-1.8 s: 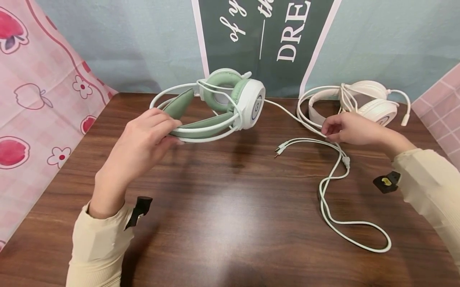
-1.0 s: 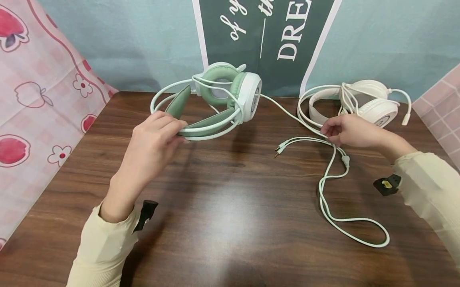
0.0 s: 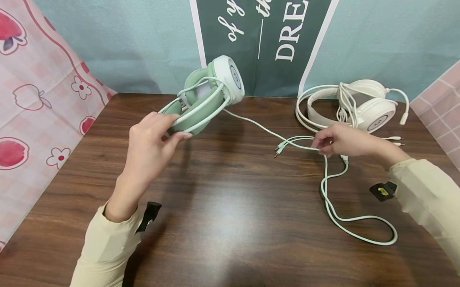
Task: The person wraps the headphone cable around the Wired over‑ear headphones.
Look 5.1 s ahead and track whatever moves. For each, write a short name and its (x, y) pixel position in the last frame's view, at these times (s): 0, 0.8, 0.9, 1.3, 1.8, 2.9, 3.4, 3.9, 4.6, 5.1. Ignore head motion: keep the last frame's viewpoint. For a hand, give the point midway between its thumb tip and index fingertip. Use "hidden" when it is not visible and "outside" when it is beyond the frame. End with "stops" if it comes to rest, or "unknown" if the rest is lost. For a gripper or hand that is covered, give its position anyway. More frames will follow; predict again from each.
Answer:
mint green wired over-ear headphones: (206, 97) (203, 106) (204, 108) (208, 111) (210, 113) (213, 123) (230, 139) (242, 147) (247, 150) (251, 153)
left hand: (189, 127) (199, 135) (199, 137) (201, 140) (204, 140) (204, 149) (214, 164) (221, 173) (227, 176) (232, 176)
right hand: (325, 152) (324, 150) (324, 150) (326, 154) (329, 158) (326, 116) (322, 101) (318, 99) (299, 97) (285, 99)

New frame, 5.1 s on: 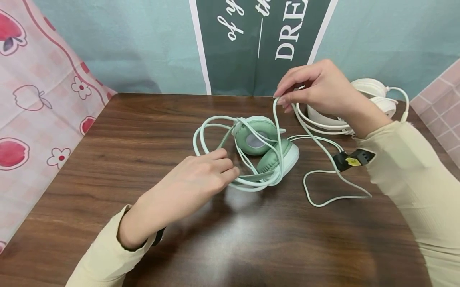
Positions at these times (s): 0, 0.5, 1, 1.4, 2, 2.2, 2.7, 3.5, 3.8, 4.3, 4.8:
mint green wired over-ear headphones: (251, 152) (253, 155) (255, 156) (256, 167) (254, 168) (256, 167) (267, 170) (279, 170) (280, 171) (279, 165) (266, 149)
left hand: (232, 176) (233, 179) (222, 178) (222, 186) (219, 188) (220, 189) (225, 190) (236, 193) (237, 192) (231, 183) (218, 169)
right hand: (285, 99) (282, 102) (297, 110) (303, 113) (300, 109) (298, 110) (294, 107) (287, 119) (285, 122) (293, 124) (308, 124)

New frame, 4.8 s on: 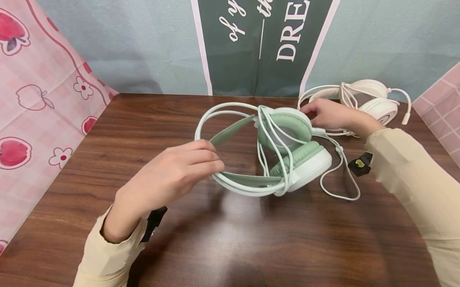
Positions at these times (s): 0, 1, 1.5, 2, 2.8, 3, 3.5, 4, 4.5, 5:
mint green wired over-ear headphones: (267, 149) (231, 114) (228, 115) (226, 108) (221, 99) (219, 102) (217, 106) (217, 110) (219, 114) (228, 126)
left hand: (220, 170) (200, 143) (199, 143) (194, 139) (200, 129) (204, 132) (207, 132) (208, 135) (209, 139) (214, 148)
right hand: (309, 125) (326, 134) (330, 140) (331, 133) (311, 152) (303, 156) (295, 156) (289, 150) (289, 139) (290, 134)

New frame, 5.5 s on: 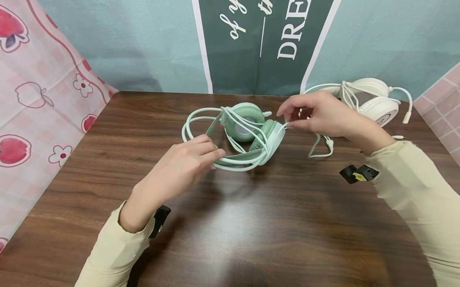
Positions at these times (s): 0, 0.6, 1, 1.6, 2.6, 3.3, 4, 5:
mint green wired over-ear headphones: (238, 136) (241, 143) (244, 146) (243, 146) (254, 151) (265, 149) (275, 158) (281, 163)
left hand: (222, 159) (224, 166) (226, 168) (225, 169) (226, 172) (232, 169) (239, 179) (246, 186)
right hand: (291, 122) (294, 116) (292, 110) (291, 107) (283, 110) (287, 107) (286, 110) (284, 117)

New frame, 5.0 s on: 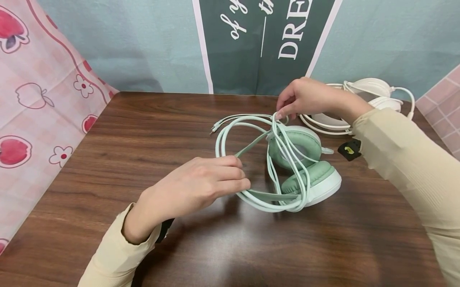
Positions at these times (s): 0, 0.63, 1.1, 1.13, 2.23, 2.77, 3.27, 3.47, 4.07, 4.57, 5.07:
mint green wired over-ear headphones: (282, 164) (288, 165) (277, 145) (275, 142) (272, 145) (268, 131) (257, 114) (253, 108) (233, 102) (226, 99) (216, 87)
left hand: (247, 188) (242, 184) (228, 171) (227, 170) (222, 174) (220, 162) (213, 145) (208, 138) (198, 124) (193, 119) (185, 107)
right hand: (285, 118) (298, 123) (312, 118) (314, 118) (309, 109) unknown

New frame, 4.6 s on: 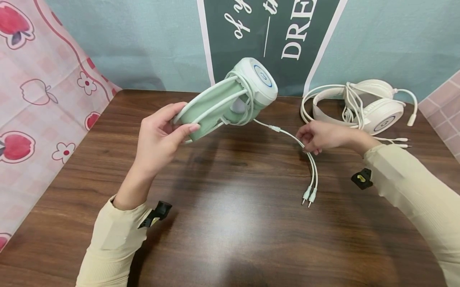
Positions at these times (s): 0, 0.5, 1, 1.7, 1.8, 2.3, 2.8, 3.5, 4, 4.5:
mint green wired over-ear headphones: (229, 98) (220, 86) (213, 78) (215, 81) (213, 81) (213, 81) (207, 76) (229, 97) (229, 112) (233, 124)
left hand: (197, 118) (189, 106) (186, 100) (189, 100) (188, 99) (186, 98) (182, 92) (215, 121) (229, 136) (233, 149)
right hand: (308, 148) (310, 153) (303, 158) (304, 157) (305, 157) (301, 160) (302, 171) (300, 151) (302, 142) (309, 125)

